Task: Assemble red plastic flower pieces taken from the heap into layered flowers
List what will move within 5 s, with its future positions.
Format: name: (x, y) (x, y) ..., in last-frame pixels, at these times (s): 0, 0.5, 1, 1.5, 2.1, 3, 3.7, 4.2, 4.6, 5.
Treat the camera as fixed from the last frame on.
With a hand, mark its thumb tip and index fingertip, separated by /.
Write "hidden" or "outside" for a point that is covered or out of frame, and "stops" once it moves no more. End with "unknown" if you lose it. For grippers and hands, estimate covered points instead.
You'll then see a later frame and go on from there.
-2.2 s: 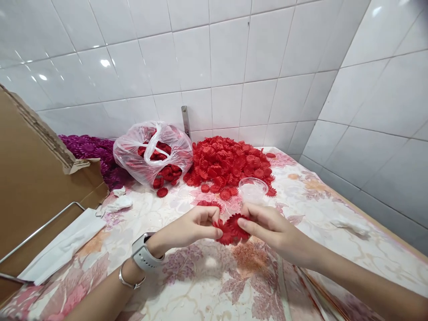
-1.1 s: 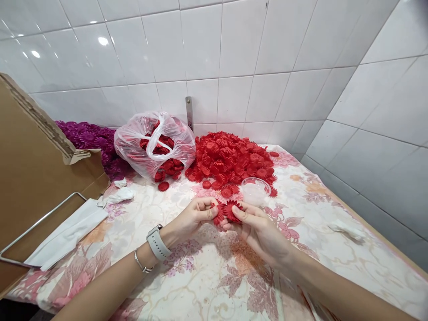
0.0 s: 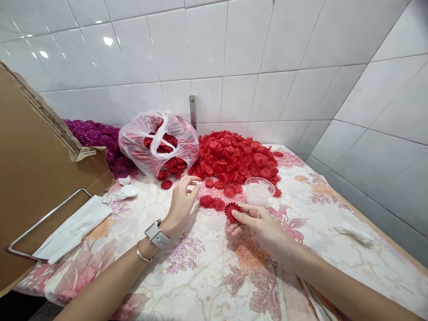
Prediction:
stack of red plastic flower pieces: (233, 212) (232, 213) (224, 215) (227, 212) (227, 204) (228, 203) (233, 212) (233, 212) (235, 214) (238, 216)
left hand: (203, 187)/(205, 184) (227, 212)/(226, 207) (223, 208)/(226, 207) (222, 213)/(225, 202) (228, 212)/(229, 198) (227, 210)/(230, 198) (232, 211)/(231, 211) (229, 208)/(229, 209) (231, 212)/(231, 212) (232, 216)/(238, 211)
right hand: (229, 211)/(228, 219) (227, 210)/(227, 219) (251, 188)/(252, 197) (253, 189)/(250, 194) (242, 216)/(225, 203) (239, 215)/(227, 210) (229, 211)/(231, 213) (230, 213)/(222, 212) (230, 209)/(230, 221) (232, 206)/(232, 220)

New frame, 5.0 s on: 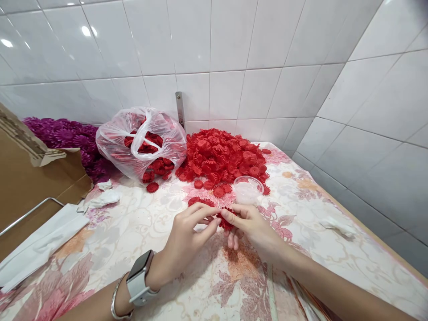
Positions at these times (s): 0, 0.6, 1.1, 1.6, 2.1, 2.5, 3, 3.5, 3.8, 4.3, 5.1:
stack of red plastic flower pieces: (227, 219) (219, 226) (221, 221) (223, 219) (229, 218) (234, 234) (246, 258) (240, 228) (235, 214) (241, 226) (224, 215)
red plastic flower piece: hidden hidden hidden (213, 214) (216, 218) (215, 229) (220, 254) (214, 228) (212, 216) (214, 222) (193, 195)
left hand: (220, 220)/(227, 214) (217, 223)/(215, 227) (226, 235)/(216, 221) (216, 213)/(210, 217) (216, 217)/(213, 221) (219, 230)/(213, 229) (226, 259)/(220, 253) (217, 232)/(217, 226) (211, 216)/(210, 214) (213, 225)/(216, 220) (196, 196)/(193, 190)
right hand: (219, 210)/(221, 223) (214, 228)/(222, 234) (216, 223)/(221, 232) (218, 217)/(213, 223) (224, 217)/(220, 230) (231, 236)/(233, 249) (245, 259)/(244, 273) (234, 224)/(240, 233) (228, 212)/(234, 218) (233, 223)/(238, 230) (221, 213)/(223, 215)

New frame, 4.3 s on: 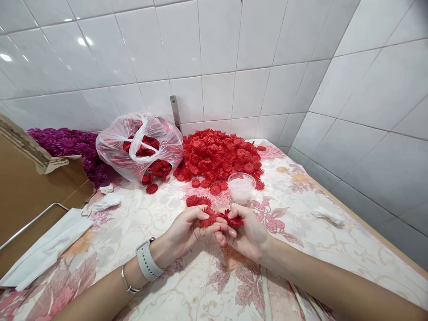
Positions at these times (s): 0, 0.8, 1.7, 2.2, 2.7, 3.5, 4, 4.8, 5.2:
stack of red plastic flower pieces: (233, 218) (218, 210) (217, 213) (219, 215) (222, 206) (221, 216) (221, 215) stops
red plastic flower piece: (208, 217) (189, 194) (178, 198) stops
left hand: (208, 220)/(211, 215) (192, 194)/(190, 189) (213, 213)/(208, 211) (215, 214)/(210, 212) (204, 201)/(202, 203) (211, 210)/(212, 213) (207, 201)/(205, 206) stops
right hand: (226, 217)/(231, 222) (214, 208)/(217, 210) (212, 210)/(216, 217) (213, 211)/(216, 215) (214, 203)/(220, 219) (210, 214)/(217, 226) (209, 215)/(216, 227) (211, 208)/(211, 217) (212, 208)/(210, 214)

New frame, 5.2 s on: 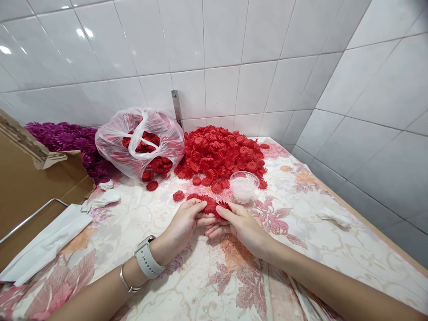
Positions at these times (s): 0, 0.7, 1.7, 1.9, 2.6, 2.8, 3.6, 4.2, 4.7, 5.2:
stack of red plastic flower pieces: (222, 211) (232, 223) (224, 209) (224, 209) (228, 220) (227, 226) (222, 212) (222, 210) (221, 210) (224, 215)
red plastic flower piece: (209, 207) (213, 218) (206, 206) (206, 206) (208, 217) (206, 224) (191, 193) (185, 197) stops
left hand: (207, 204)/(204, 207) (217, 211)/(211, 218) (206, 202)/(205, 206) (206, 203)/(205, 208) (221, 223)/(217, 219) (221, 230)/(221, 237) (200, 190)/(201, 192) (188, 185)/(189, 184) (214, 209)/(213, 205) (220, 217)/(218, 214)
right hand: (213, 207)/(211, 213) (225, 228)/(228, 237) (215, 208)/(214, 211) (215, 208)/(217, 213) (219, 223)/(219, 235) (220, 229)/(221, 241) (216, 207)/(217, 223) (215, 208)/(221, 221) (214, 208)/(221, 226) (213, 209)/(220, 225)

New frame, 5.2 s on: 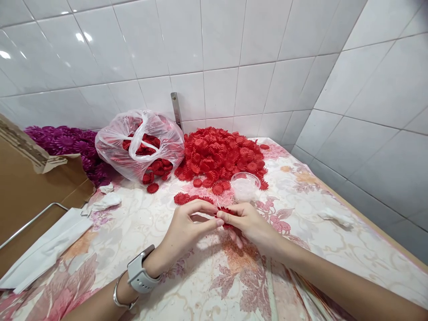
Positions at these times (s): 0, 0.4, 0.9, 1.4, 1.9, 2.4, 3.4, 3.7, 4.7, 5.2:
stack of red plastic flower pieces: (226, 217) (222, 218) (221, 219) (225, 225) (223, 217) (226, 223) (233, 215) (230, 215) (235, 211) (232, 258)
red plastic flower piece: hidden hidden hidden hidden hidden (215, 222) (210, 222) (206, 215) (200, 207) (187, 202)
left hand: (222, 219)/(220, 216) (214, 215)/(215, 219) (225, 228)/(218, 220) (219, 228)/(221, 232) (220, 219)/(219, 215) (216, 222)/(214, 230) (211, 226)/(203, 223) (209, 215)/(211, 219) (206, 196)/(209, 214) (187, 191)/(191, 184)
right hand: (215, 211)/(222, 227) (214, 221)/(220, 229) (215, 221)/(223, 231) (219, 230)/(231, 241) (217, 220)/(232, 229) (224, 229)/(233, 236) (234, 217)/(252, 229) (231, 220)/(248, 230) (234, 211)/(252, 221) unknown

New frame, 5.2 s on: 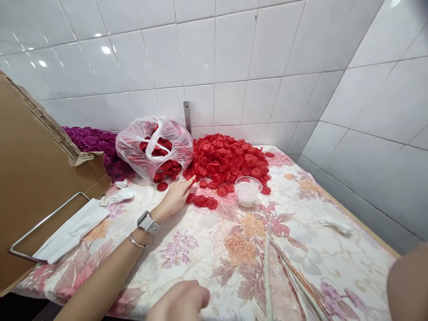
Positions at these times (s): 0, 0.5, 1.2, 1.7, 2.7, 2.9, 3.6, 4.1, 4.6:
stack of red plastic flower pieces: (234, 242) (223, 320) (226, 214) (226, 214) (226, 214) (227, 220) (228, 216) (230, 214) (236, 216)
red plastic flower piece: (196, 198) (188, 195) (190, 190) stops
left hand: (195, 189)/(199, 184) (192, 184)/(194, 188) (223, 210)/(219, 228) (223, 208)/(222, 205) (224, 211)/(220, 209) (224, 212)/(221, 210) (226, 215)/(226, 219) (219, 206)/(220, 210) (230, 219)/(230, 217)

